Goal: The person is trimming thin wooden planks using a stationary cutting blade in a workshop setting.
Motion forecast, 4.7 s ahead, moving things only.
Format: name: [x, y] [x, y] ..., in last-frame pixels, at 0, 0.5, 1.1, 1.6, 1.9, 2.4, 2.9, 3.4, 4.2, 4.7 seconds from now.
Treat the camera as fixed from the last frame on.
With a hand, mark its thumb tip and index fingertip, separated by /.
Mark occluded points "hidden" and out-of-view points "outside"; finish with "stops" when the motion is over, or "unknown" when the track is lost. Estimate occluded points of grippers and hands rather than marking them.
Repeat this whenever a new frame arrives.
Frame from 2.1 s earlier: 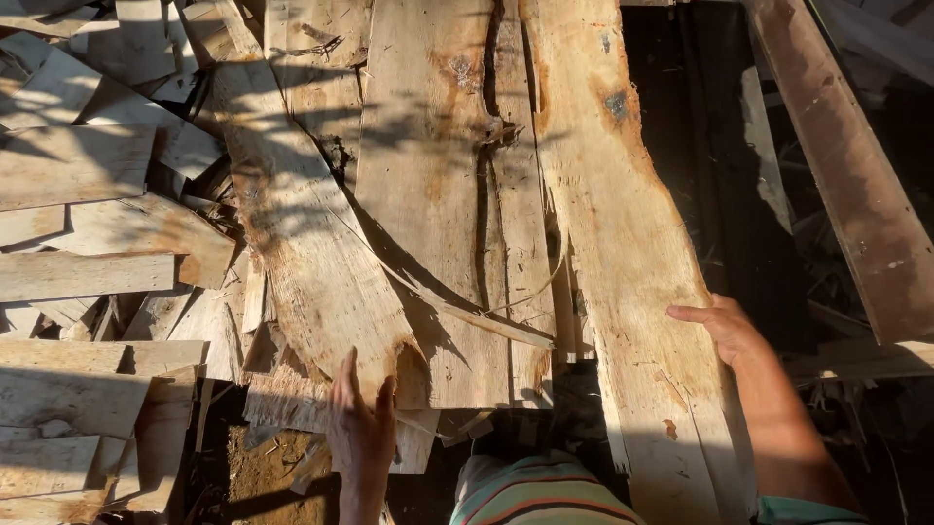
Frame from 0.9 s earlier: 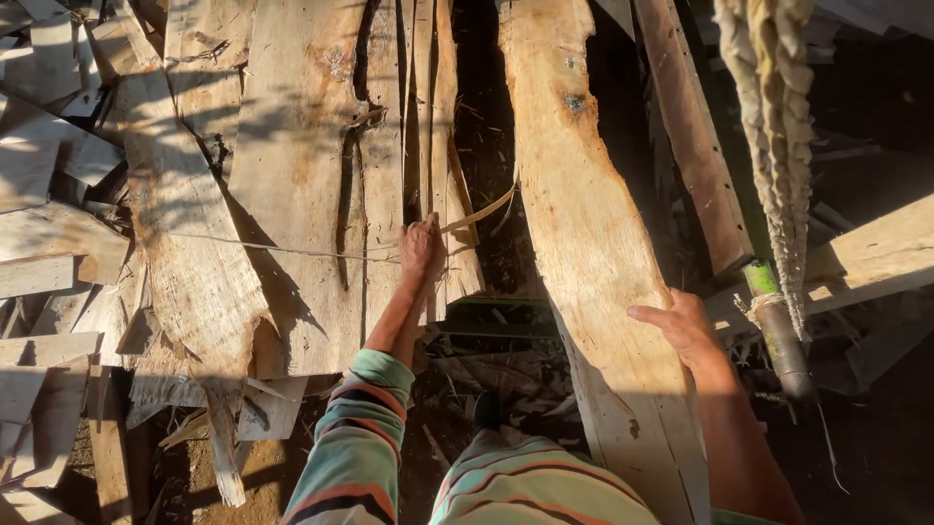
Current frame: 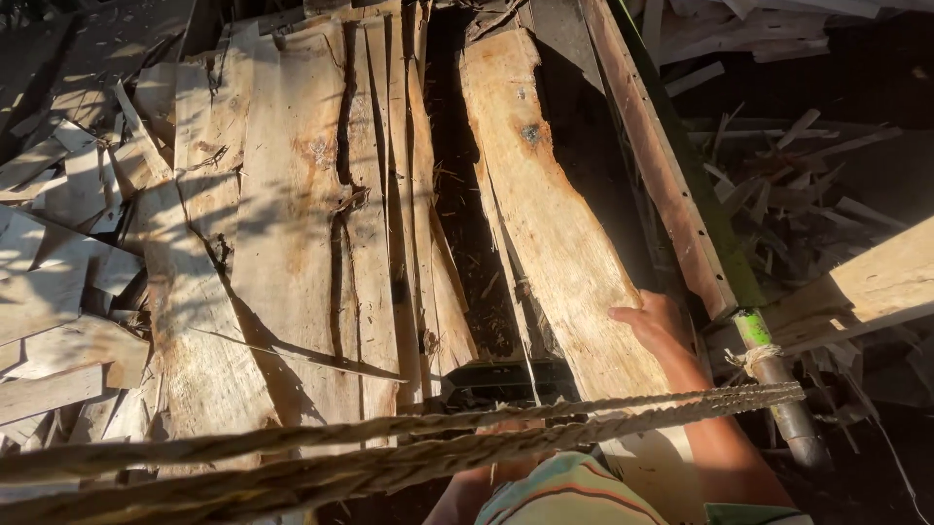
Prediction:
pale wooden plank with dark knot: [562, 248] [551, 181] [508, 248] [460, 261] [464, 259] [491, 248] [559, 249] [594, 235] [598, 227] [601, 211]
green lever cutting blade with metal handle: [671, 175] [671, 175] [671, 175] [671, 175] [671, 175] [671, 175] [671, 175] [671, 175] [690, 159] [689, 169]
left hand: [485, 415]/[457, 384] [582, 333]/[606, 312] [477, 357]/[475, 338] [392, 320]/[399, 305] [387, 310]/[400, 306] [441, 352]/[438, 346] [535, 372]/[524, 329] [586, 400]/[577, 385] [603, 391]/[591, 380] [616, 358]/[594, 338]
right hand: [611, 312]/[621, 307] [594, 286]/[603, 275] [589, 304]/[593, 288] [497, 373]/[510, 361] [489, 376]/[479, 380] [529, 367]/[524, 361] [662, 350]/[655, 333] [708, 388]/[694, 386] [780, 395]/[778, 370] [784, 388]/[773, 351]

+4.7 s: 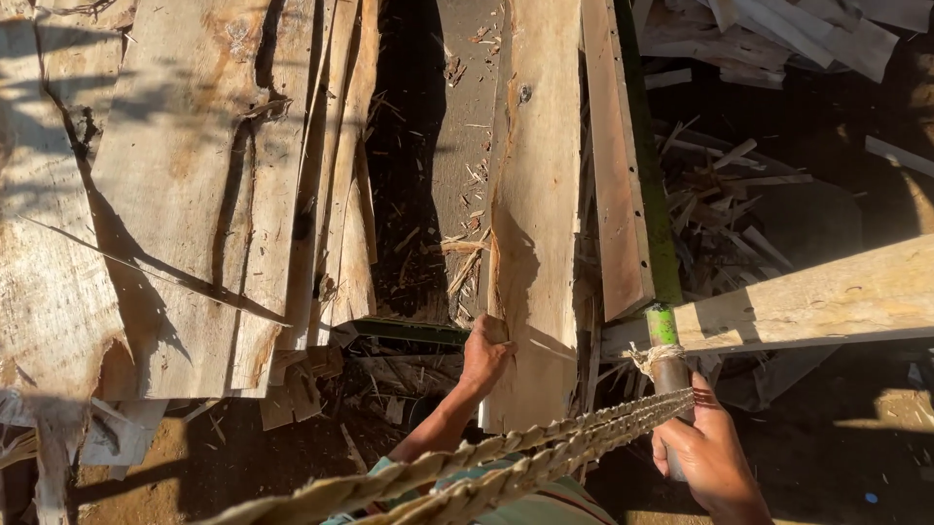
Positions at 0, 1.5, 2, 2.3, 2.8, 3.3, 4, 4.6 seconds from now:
pale wooden plank with dark knot: [536, 190] [542, 170] [536, 214] [531, 231] [528, 215] [527, 216] [529, 217] [534, 179]
green lever cutting blade with metal handle: [628, 168] [612, 170] [658, 204] [677, 197] stops
left hand: [515, 344]/[499, 320] [526, 287]/[509, 264] [504, 312]/[483, 285] [507, 336]/[484, 305] [559, 293]/[548, 264] [557, 287]/[549, 260] [493, 336]/[455, 304] [539, 317]/[516, 293]
right hand: [650, 411]/[652, 372] [602, 400]/[603, 385] [628, 391]/[635, 384] [625, 392]/[628, 375] [603, 328]/[602, 321] [597, 376]/[599, 363] [549, 369]/[549, 360] [537, 379]/[556, 347]

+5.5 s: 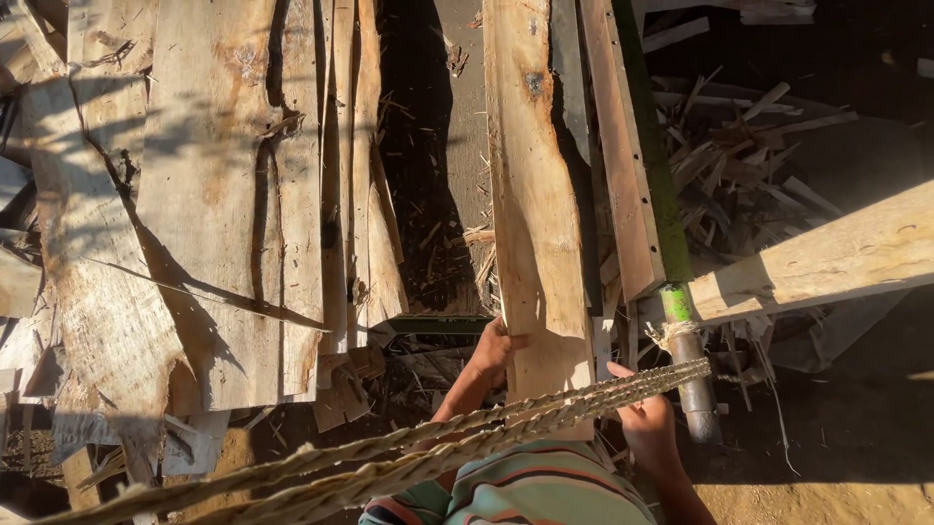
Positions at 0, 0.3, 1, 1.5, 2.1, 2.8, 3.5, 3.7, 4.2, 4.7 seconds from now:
pale wooden plank with dark knot: [537, 204] [543, 208] [562, 200] [570, 186] [565, 154] [568, 166] [541, 203] [540, 211] [545, 195] [533, 222]
green lever cutting blade with metal handle: [635, 153] [630, 147] [632, 136] [630, 153] [622, 153] [620, 164] [636, 183] [645, 189] [636, 136] [636, 136]
left hand: [529, 337]/[529, 315] [538, 347]/[537, 320] [556, 347]/[548, 313] [560, 327]/[549, 296] [561, 270]/[543, 250] [558, 276]/[541, 246] [511, 238]/[515, 245] [522, 231]/[519, 233] [530, 234]/[534, 240] [525, 238]/[520, 222]
right hand: [612, 391]/[606, 366] [727, 374]/[681, 371] [676, 383]/[677, 368] [655, 388]/[665, 372] [645, 372]/[663, 357] [640, 381]/[654, 361] [658, 366]/[671, 356] [693, 360]/[683, 341] [589, 453]/[581, 434] [579, 438]/[578, 420]

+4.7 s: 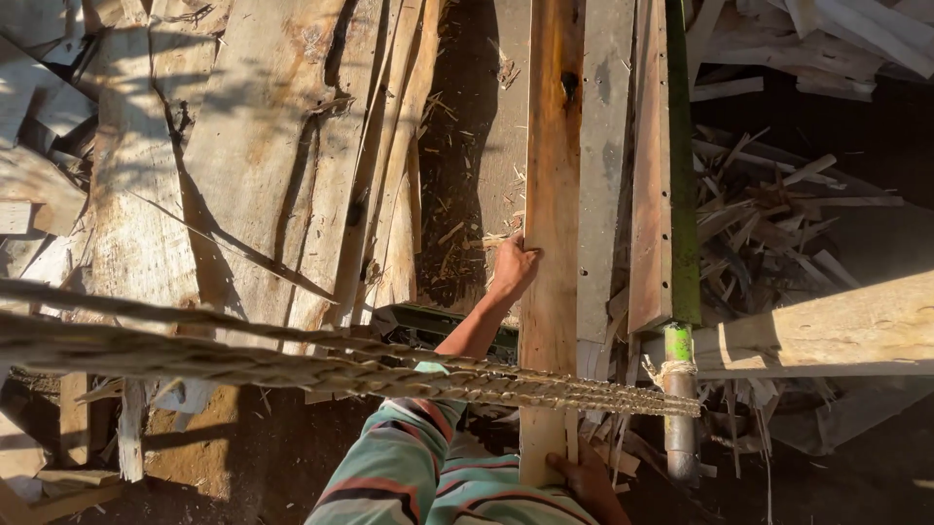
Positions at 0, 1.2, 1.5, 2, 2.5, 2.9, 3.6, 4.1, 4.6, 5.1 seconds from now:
pale wooden plank with dark knot: [552, 226] outside outside outside outside outside hidden hidden hidden hidden
tapered wooden plank with brown edge: [139, 204] [139, 204] [137, 224] [140, 212] [150, 227] [200, 194] [536, 237] [587, 221] [589, 196] [596, 178]
left hand: [539, 251]/[538, 235] outside [198, 318]/[149, 300] [176, 297]/[174, 285] [136, 326]/[93, 322] [181, 307]/[191, 292] [484, 323]/[486, 312] [531, 325]/[541, 313] [544, 306]/[549, 277] [566, 283]/[562, 258]
right hand: [551, 454]/[554, 438] [89, 376]/[71, 340] [261, 334]/[268, 303] [221, 313]/[234, 297] [175, 288]/[180, 277] [223, 286]/[222, 260] [538, 355]/[570, 347] [692, 425]/[679, 407] [647, 408]/[697, 346] [666, 405]/[711, 350]

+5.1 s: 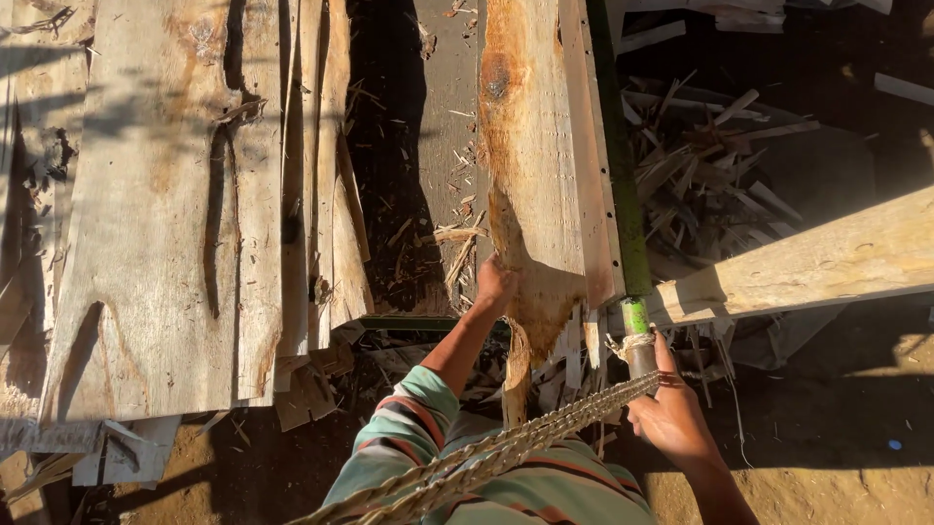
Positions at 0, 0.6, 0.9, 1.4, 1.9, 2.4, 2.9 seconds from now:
tapered wooden plank with brown edge: [528, 160] [524, 162] [494, 177] [473, 188] [470, 173] [484, 180] [518, 188]
green lever cutting blade with metal handle: [601, 160] [585, 168] [589, 169] [588, 178] [590, 164] [592, 156] [593, 165]
left hand: [515, 275]/[508, 250] [507, 274]/[499, 252] [472, 292]/[460, 268] [519, 344]/[483, 286] [472, 319]/[458, 286] [444, 292]/[440, 261] [496, 306]/[482, 269]
right hand: [623, 393]/[658, 329] [594, 375]/[605, 357] [592, 375]/[610, 355] [596, 377]/[611, 360] [600, 385]/[620, 372] [601, 389]/[618, 379] [610, 389]/[623, 358]

